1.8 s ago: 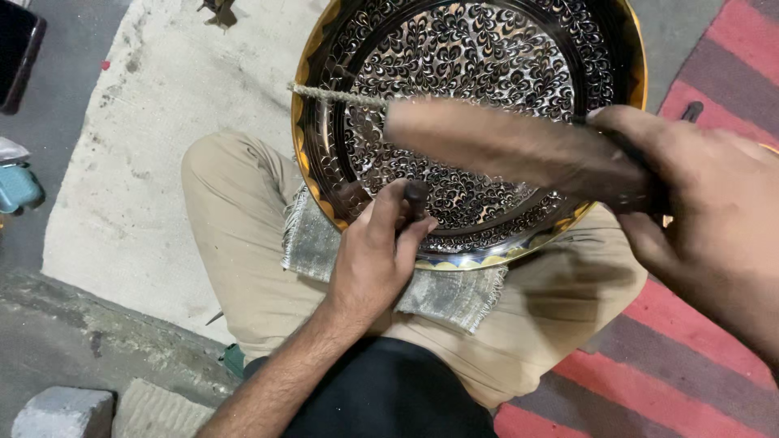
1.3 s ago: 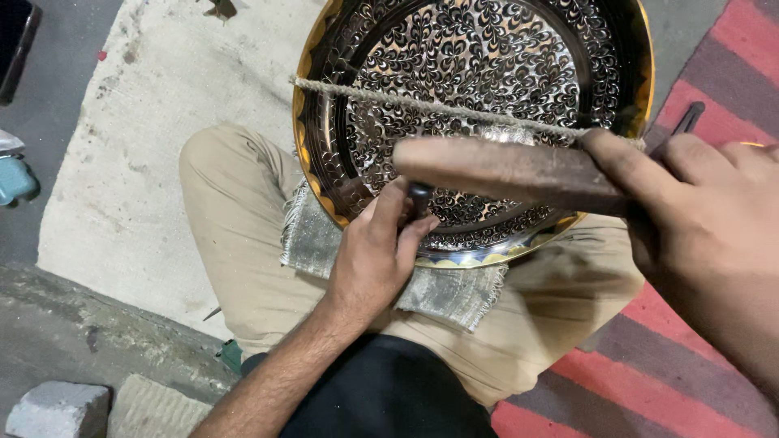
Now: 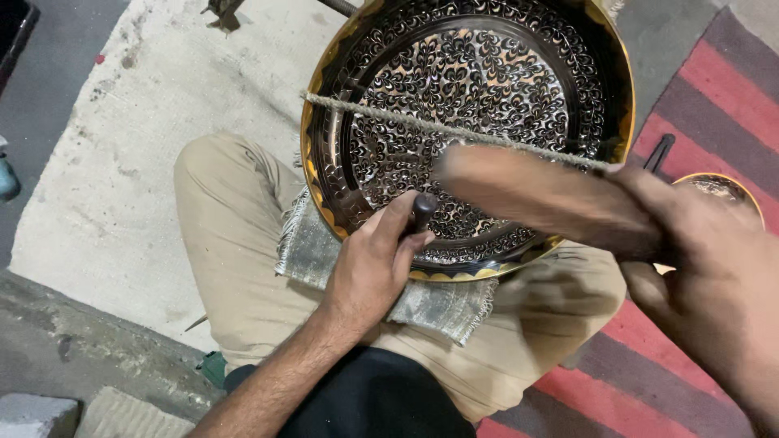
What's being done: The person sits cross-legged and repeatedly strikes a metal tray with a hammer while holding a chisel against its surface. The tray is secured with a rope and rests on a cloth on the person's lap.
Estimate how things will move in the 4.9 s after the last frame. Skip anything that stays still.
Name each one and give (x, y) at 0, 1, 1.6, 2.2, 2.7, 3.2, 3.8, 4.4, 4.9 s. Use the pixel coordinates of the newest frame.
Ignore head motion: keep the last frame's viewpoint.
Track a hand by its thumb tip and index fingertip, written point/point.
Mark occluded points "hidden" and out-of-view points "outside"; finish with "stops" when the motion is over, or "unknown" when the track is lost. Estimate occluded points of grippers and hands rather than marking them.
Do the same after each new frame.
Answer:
wooden mallet stick: (578, 209) (572, 228) (615, 193) (679, 112) (588, 320) (641, 333) (556, 290) (529, 293) (537, 300)
dark metal chisel: (421, 214) (360, 219) (270, 97) (260, 98) (451, 236) (460, 237) stops
large engraved metal tray with rope across it: (467, 125) (467, 125) (450, 129) (457, 133) (460, 125) stops
left hand: (423, 235)/(414, 192) (398, 229)/(372, 198) (293, 136)/(277, 76) (295, 126)/(276, 80) (430, 261)/(461, 222) (435, 259)/(465, 223) stops
right hand: (622, 253)/(613, 186) (618, 277)/(621, 200) (555, 232)/(607, 202) (594, 185)/(644, 133) (526, 348)/(552, 327) (527, 331)/(569, 308) (515, 328)/(546, 296) (519, 332)/(554, 305) (525, 335)/(563, 312)

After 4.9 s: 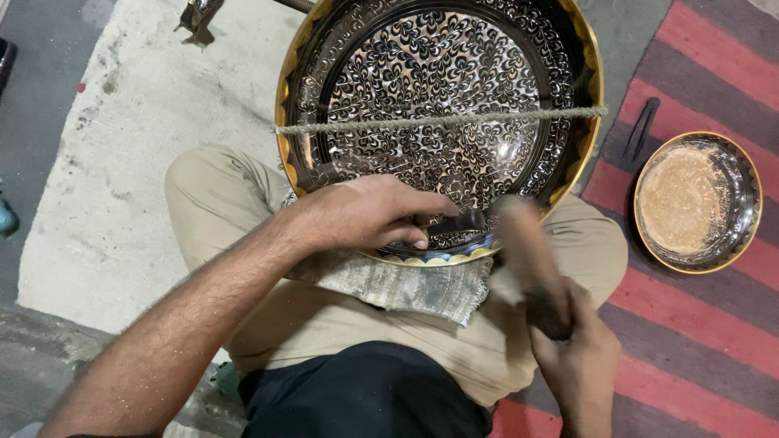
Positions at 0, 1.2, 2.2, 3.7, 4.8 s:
wooden mallet stick: (538, 277) (602, 253) (549, 267) (596, 276) (593, 299)
dark metal chisel: (450, 225) (454, 222) (456, 224) (459, 235) (458, 239)
left hand: (429, 246)/(458, 212) (433, 244)/(459, 211) (432, 244)/(461, 214) (438, 252)/(468, 220) (436, 250)/(468, 227)
right hand: (530, 312)/(564, 286) (535, 295)/(565, 270) (531, 303)/(559, 278) (535, 312)/(569, 287) (530, 328)/(571, 293)

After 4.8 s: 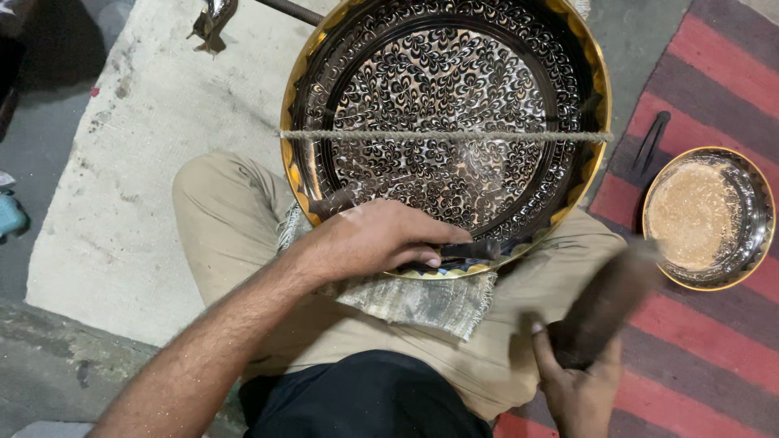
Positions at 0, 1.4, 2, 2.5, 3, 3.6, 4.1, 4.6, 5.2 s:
wooden mallet stick: (599, 314) (526, 203) (528, 184) (498, 159) (492, 168) (512, 152) (504, 175) (525, 173) (505, 169)
dark metal chisel: (463, 251) (365, 203) (387, 205) (386, 202) (388, 200) (388, 201) (376, 209) (389, 214) (385, 210)
left hand: (440, 261)/(473, 239) (383, 235)/(363, 192) (398, 223)/(385, 183) (396, 220)/(381, 186) (396, 221)/(380, 184) (390, 224)/(382, 180) (393, 226)/(370, 191) (402, 233)/(386, 191) (401, 228)/(382, 189)
right hand: (534, 341)/(576, 307) (499, 262)/(525, 228) (582, 223)/(577, 154) (566, 208)/(539, 133) (553, 212)/(533, 132) (576, 208)/(551, 146) (578, 209)/(552, 128) (605, 196)/(567, 142) (571, 213)/(545, 136)

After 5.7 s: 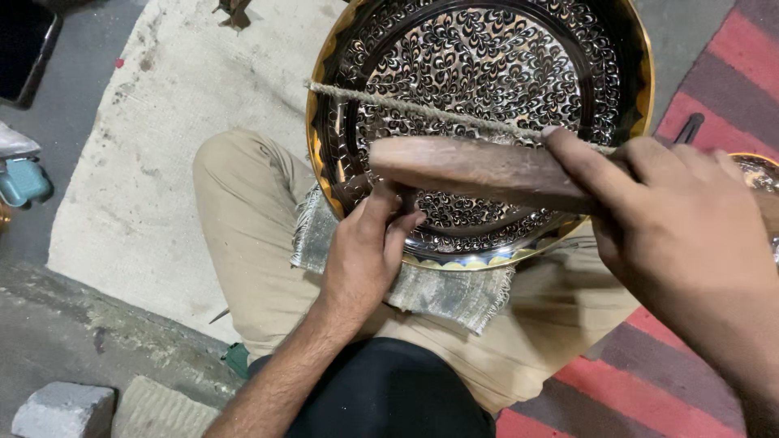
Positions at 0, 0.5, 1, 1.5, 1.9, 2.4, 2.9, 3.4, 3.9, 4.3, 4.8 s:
wooden mallet stick: (536, 178) (538, 147) (559, 143) (537, 138) (562, 164) (544, 178) (555, 131) (551, 164) (563, 172) (564, 168) (595, 169)
dark metal chisel: (403, 201) (414, 195) (418, 193) (403, 196) (422, 206) (413, 212) (421, 196) (426, 194) (425, 202) (422, 207) (423, 209)
left hand: (417, 216)/(402, 180) (421, 216)/(408, 174) (422, 217)/(412, 171) (419, 217)/(398, 185) (432, 222)/(416, 183) (430, 221)/(409, 176) (428, 218)/(413, 175) (427, 220)/(419, 175) (429, 219)/(422, 174) (426, 223)/(415, 187) (436, 223)/(417, 188)
right hand: (599, 220)/(567, 133) (603, 198)/(571, 126) (608, 212)/(596, 119) (632, 194)/(577, 122) (643, 186)/(601, 130) (612, 210)/(585, 120) (618, 206)/(591, 115) (618, 206)/(598, 118) (626, 197)/(595, 120) (630, 189)/(590, 105) (645, 188)/(601, 130)

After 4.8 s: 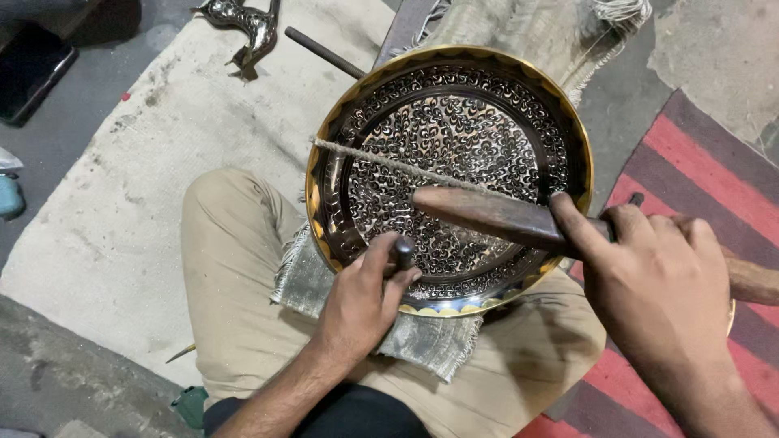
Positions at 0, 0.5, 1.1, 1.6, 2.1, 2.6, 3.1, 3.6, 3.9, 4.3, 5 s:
wooden mallet stick: (554, 231) (541, 242) (526, 238) (517, 234) (553, 214) (552, 235) (490, 223) (537, 286) (528, 355) (578, 355) (582, 336)
dark metal chisel: (400, 255) (400, 257) (400, 253) (407, 253) (412, 252) (410, 253) (391, 260) (385, 242) (446, 275) (462, 279) (459, 275)
left hand: (412, 270)/(397, 236) (411, 273)/(398, 233) (411, 272)/(400, 237) (410, 274)/(401, 231) (412, 275)/(407, 232) (413, 273)/(404, 231) (407, 275)/(393, 258) (409, 268)/(393, 233) (430, 298)/(458, 259) (434, 300)/(476, 266) (433, 297)/(476, 261)
right hand: (596, 251)/(558, 198) (582, 268)/(581, 197) (572, 271)/(552, 203) (574, 269)/(556, 201) (579, 274)/(578, 195) (622, 261)/(588, 202) (558, 260)/(523, 179) (591, 344)/(593, 262) (490, 409)/(526, 372) (513, 391)/(553, 376) (511, 370)/(551, 345)

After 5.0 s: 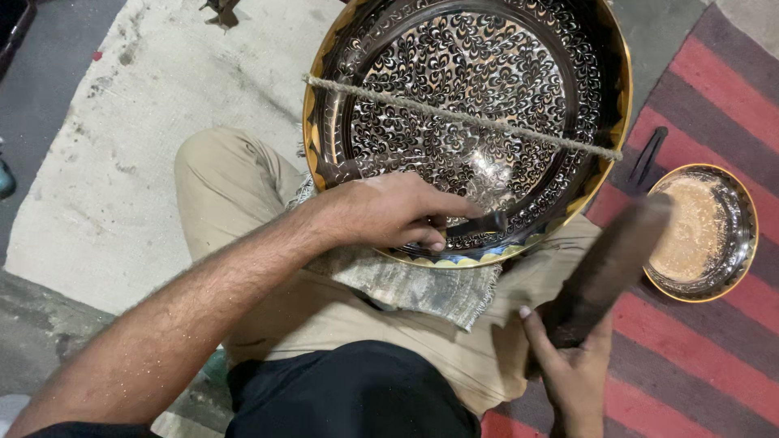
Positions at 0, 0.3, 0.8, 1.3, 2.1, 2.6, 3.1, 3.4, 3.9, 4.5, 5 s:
wooden mallet stick: (599, 280) (542, 280) (595, 297) (610, 307) (558, 286) (598, 265) (552, 276) (542, 283) (584, 294) (549, 284) (566, 268)
left hand: (446, 250)/(490, 210) (444, 251)/(487, 212) (443, 250)/(484, 217) (441, 249)/(481, 219) (446, 253)/(480, 218) (444, 251)/(479, 218) (446, 251)/(479, 221) (444, 252)/(481, 223) (445, 251)/(480, 224) (446, 251)/(477, 217) (454, 256)/(485, 220)
right hand: (526, 317)/(566, 291) (529, 322)/(571, 291) (528, 330)/(569, 298) (537, 330)/(589, 304) (527, 320)/(566, 304) (525, 299)/(553, 285) (526, 310)/(554, 291) (533, 316)/(563, 298) (531, 321)/(560, 300) (546, 327)/(579, 301) (555, 306)/(594, 285)

